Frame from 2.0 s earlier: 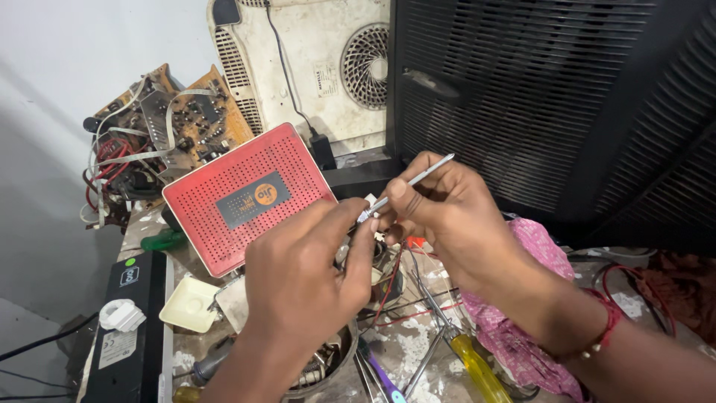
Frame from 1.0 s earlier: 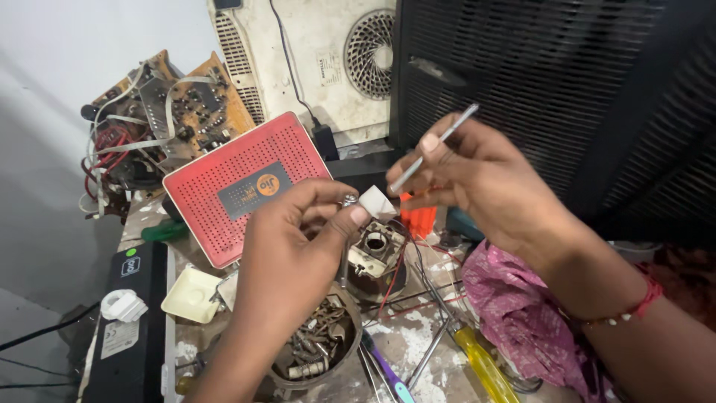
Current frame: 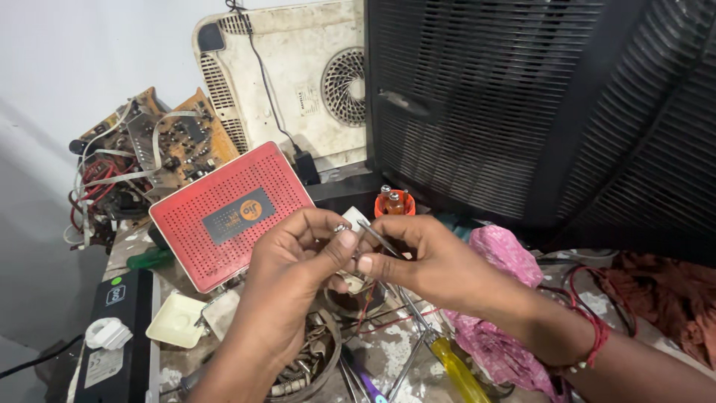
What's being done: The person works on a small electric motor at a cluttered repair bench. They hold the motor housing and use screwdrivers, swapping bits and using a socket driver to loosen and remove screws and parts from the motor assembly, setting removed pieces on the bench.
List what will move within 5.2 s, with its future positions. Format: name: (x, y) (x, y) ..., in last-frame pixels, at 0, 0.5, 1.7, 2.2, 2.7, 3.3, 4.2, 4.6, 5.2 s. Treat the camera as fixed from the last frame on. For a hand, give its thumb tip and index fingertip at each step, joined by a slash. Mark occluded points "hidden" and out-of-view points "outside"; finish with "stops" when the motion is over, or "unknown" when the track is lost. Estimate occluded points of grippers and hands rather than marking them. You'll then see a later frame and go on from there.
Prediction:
silver screwdriver blade: (383, 241) (382, 234) (389, 236) (392, 233) (388, 240) (386, 237) (386, 236) (391, 220) (409, 218)
chrome socket driver bit: (354, 249) (364, 245) (371, 248) (369, 261) (368, 260) (376, 258) (370, 255) (362, 258) (361, 269)
left hand: (351, 235)/(349, 232) (347, 231)/(347, 224) (346, 231)/(350, 228) (343, 226)/(341, 226) (348, 226)/(345, 229) (355, 234)/(361, 223) (344, 226)/(346, 226) (337, 226)/(345, 220) (342, 227)/(347, 229)
right hand: (358, 264)/(354, 262) (370, 258)/(363, 258) (379, 255)/(370, 258) (379, 261)/(367, 252) (370, 267)/(368, 259) (378, 261)/(373, 261) (376, 259)/(371, 254) (396, 230)/(378, 230) (407, 207)/(389, 202)

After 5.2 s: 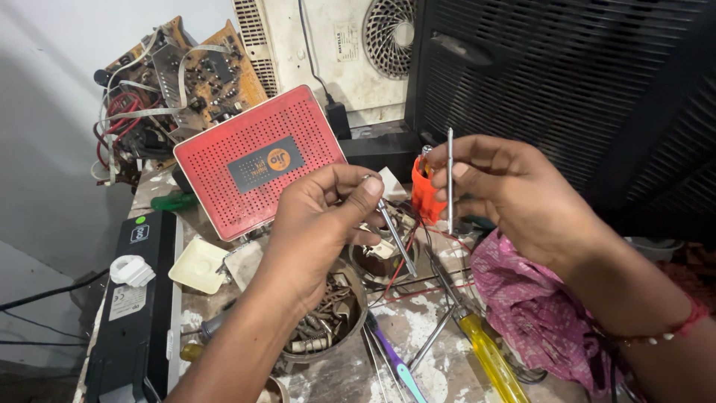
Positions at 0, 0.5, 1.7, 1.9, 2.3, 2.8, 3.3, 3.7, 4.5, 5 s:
silver screwdriver blade: (450, 181) (429, 207) (418, 217) (453, 202) (460, 214) (460, 222) (450, 226) (441, 239) (459, 212) (495, 126)
chrome socket driver bit: (393, 229) (402, 227) (413, 236) (414, 243) (409, 253) (411, 255) (415, 251) (429, 258) (442, 223) (473, 161)
left hand: (377, 183)/(381, 187) (387, 188)/(392, 181) (401, 210)/(401, 203) (402, 217)/(403, 202) (396, 224)/(397, 205) (404, 234)/(394, 221) (406, 228)/(398, 212) (415, 236)/(411, 217) (415, 217)/(411, 199) (438, 197)/(416, 163)
right hand: (450, 168)/(429, 161) (423, 197)/(413, 196) (413, 230)/(407, 224) (450, 197)/(439, 206) (453, 220)/(441, 223) (462, 230)/(443, 218) (444, 240)/(437, 237) (429, 263)/(419, 251) (436, 223)/(422, 222) (480, 138)/(475, 118)

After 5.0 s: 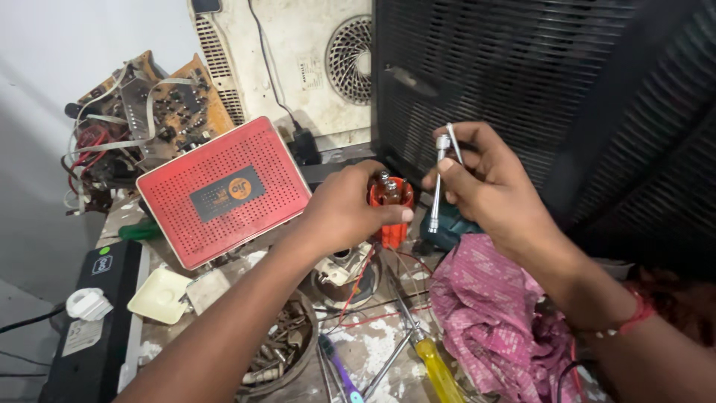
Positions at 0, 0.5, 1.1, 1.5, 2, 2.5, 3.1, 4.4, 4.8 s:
silver screwdriver blade: (456, 149) (469, 159) (433, 186) (428, 189) (417, 193) (412, 188) (384, 189) (351, 190) (349, 188)
chrome socket driver bit: (439, 182) (435, 173) (416, 188) (409, 191) (399, 195) (400, 205) stops
orange plastic bit holder: (392, 213) (398, 225) (398, 217) (397, 216) (393, 219) (391, 223) (388, 232) stops
yellow screwdriver handle with metal collar: (390, 197) (398, 226) (397, 219) (395, 214) (390, 210) (385, 210) (385, 210) (393, 207) (397, 207)
left hand: (406, 218)/(386, 184) (404, 257)/(391, 200) (403, 246)/(396, 195) (400, 241)/(389, 194) (400, 230)/(387, 189) (390, 229)/(381, 197) (383, 194)/(390, 196) (343, 183)/(350, 194) (342, 182)/(351, 192)
right hand: (442, 161)/(438, 141) (448, 158)/(456, 138) (424, 188)/(415, 168) (409, 197)/(402, 175) (416, 202)/(398, 182) (418, 198)/(400, 184) (396, 197)/(397, 182) (396, 196)/(396, 191) (400, 195)/(400, 186)

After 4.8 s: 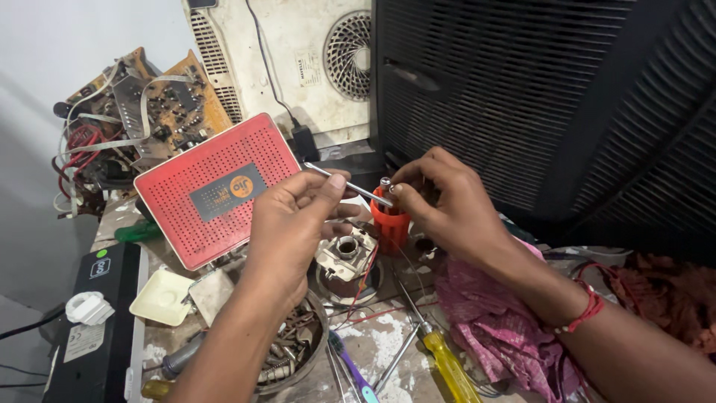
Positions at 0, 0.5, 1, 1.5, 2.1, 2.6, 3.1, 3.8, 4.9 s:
silver screwdriver blade: (348, 185) (348, 183) (338, 181) (327, 181) (344, 194) (336, 184) (293, 152) (285, 138) (298, 142)
yellow screwdriver handle with metal collar: (395, 203) (399, 199) (402, 200) (400, 199) (415, 192) (457, 175) (381, 208) (378, 208) (386, 205)
left hand: (340, 178)/(349, 188) (338, 176)/(347, 184) (324, 170)/(335, 184) (315, 172)/(326, 188) (338, 179)/(347, 193) (329, 173)/(341, 180) (274, 136)/(294, 146) (278, 132)/(283, 126) (312, 142)/(306, 132)
right hand: (398, 190)/(397, 181) (402, 186)/(403, 179) (407, 179)/(410, 173) (398, 195)/(397, 175) (423, 168)/(427, 156) (476, 148)/(461, 126) (377, 218)/(371, 190) (375, 212)/(360, 185) (383, 204)/(372, 179)

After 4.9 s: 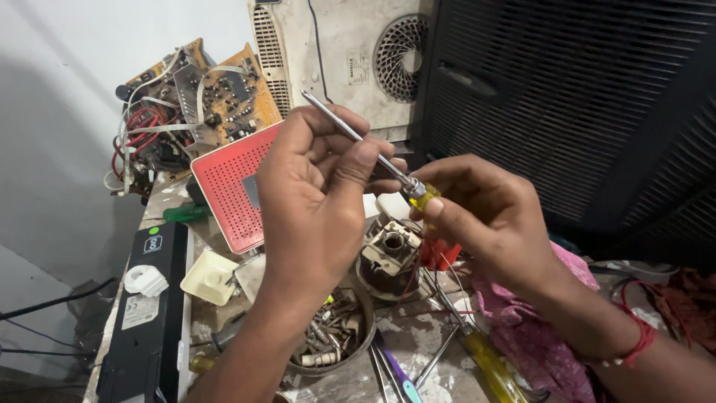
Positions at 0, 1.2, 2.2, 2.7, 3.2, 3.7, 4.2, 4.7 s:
silver screwdriver blade: (357, 137) (368, 171) (324, 167) (322, 170) (342, 164) (339, 150) (338, 155) (337, 156)
yellow screwdriver handle with metal collar: (430, 205) (483, 217) (443, 182) (444, 184) (461, 182) (459, 194) (457, 198) (464, 196)
left hand: (372, 137)/(364, 128) (420, 186)/(418, 180) (376, 171)/(376, 165) (378, 173)/(378, 165) (403, 179)/(397, 160) (394, 176)/(393, 154) (392, 179)/(391, 155) (383, 168)/(382, 166)
right hand: (428, 203)/(416, 178) (463, 193)/(441, 192) (470, 186)/(451, 169) (469, 196)/(452, 174) (438, 204)/(434, 171) (440, 207)/(423, 181) (435, 213)/(419, 184) (442, 212)/(434, 183)

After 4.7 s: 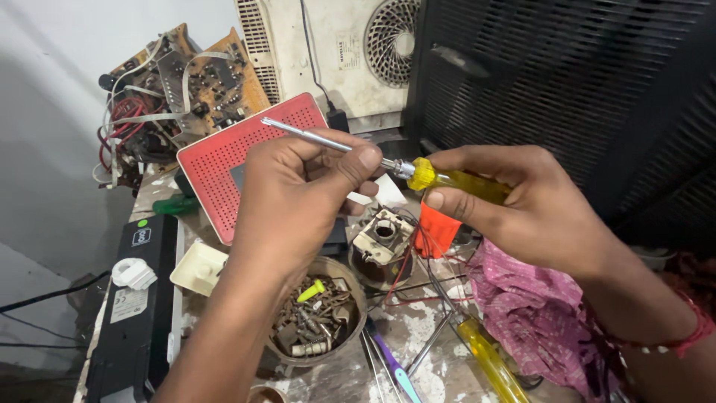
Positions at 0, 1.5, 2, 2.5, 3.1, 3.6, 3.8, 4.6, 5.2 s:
silver screwdriver blade: (327, 142) (335, 154) (344, 158) (378, 164) (423, 233) (429, 240) (426, 238) (404, 211) (391, 207)
yellow screwdriver handle with metal collar: (458, 182) (447, 193) (450, 196) (472, 198) (514, 256) (520, 263) (517, 261) (470, 230) (463, 225)
small electric motor with white housing: (383, 247) (383, 247) (383, 247) (383, 247) (383, 249) (381, 250) (380, 249) (369, 238) (364, 236)
left hand: (373, 154)/(373, 152) (355, 151)/(360, 147) (364, 159)/(372, 157) (392, 195)/(377, 199) (386, 244)/(377, 218) (381, 244)/(377, 219) (380, 243)/(373, 218) (355, 220)/(355, 199) (342, 213)/(340, 198)
right hand: (435, 199)/(428, 169) (421, 208)/(415, 175) (428, 209)/(422, 189) (451, 208)/(446, 196) (501, 275)/(494, 244) (501, 281)/(493, 248) (501, 280)/(490, 248) (459, 245)/(445, 208) (453, 242)/(438, 204)

